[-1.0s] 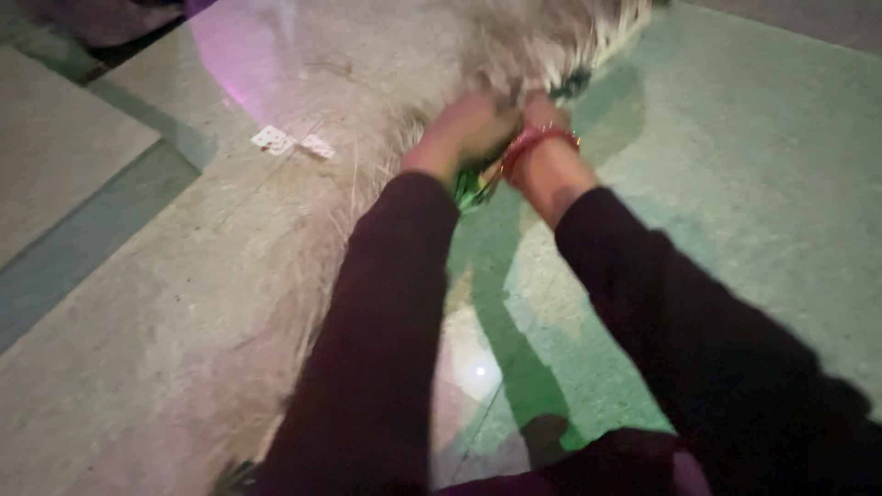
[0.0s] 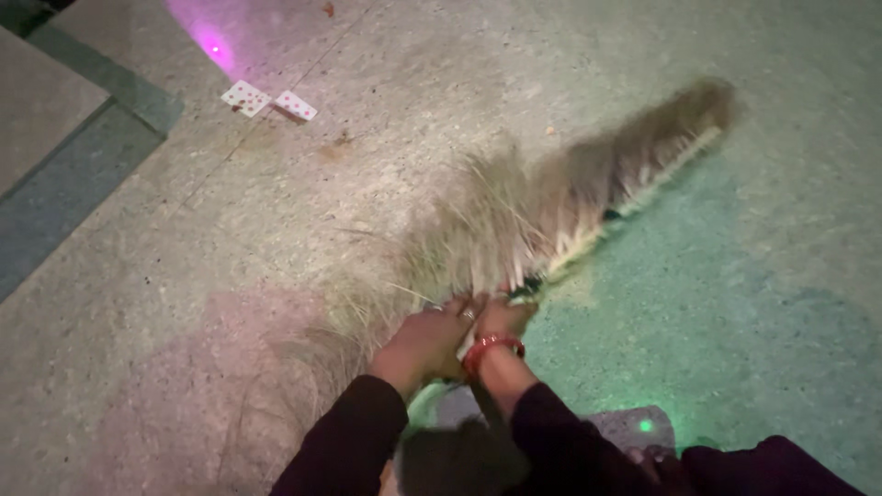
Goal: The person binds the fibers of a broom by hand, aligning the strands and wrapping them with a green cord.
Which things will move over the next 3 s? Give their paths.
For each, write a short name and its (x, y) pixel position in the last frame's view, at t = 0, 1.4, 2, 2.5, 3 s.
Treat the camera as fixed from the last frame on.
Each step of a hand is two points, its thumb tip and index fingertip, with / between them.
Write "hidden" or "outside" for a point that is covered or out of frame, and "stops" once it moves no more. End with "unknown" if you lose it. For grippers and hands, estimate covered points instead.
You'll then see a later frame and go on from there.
long grass-fiber broom with green ties: (469, 269) (462, 241) (488, 292) (381, 254) (457, 244)
left hand: (470, 376)/(479, 292) (468, 287)/(468, 238) (491, 309)/(471, 273) (363, 290)/(328, 267) (428, 287)/(401, 242)
right hand: (501, 286)/(517, 294) (505, 227)/(507, 227) (481, 248)/(558, 235) (334, 243)/(369, 197) (415, 217)/(469, 180)

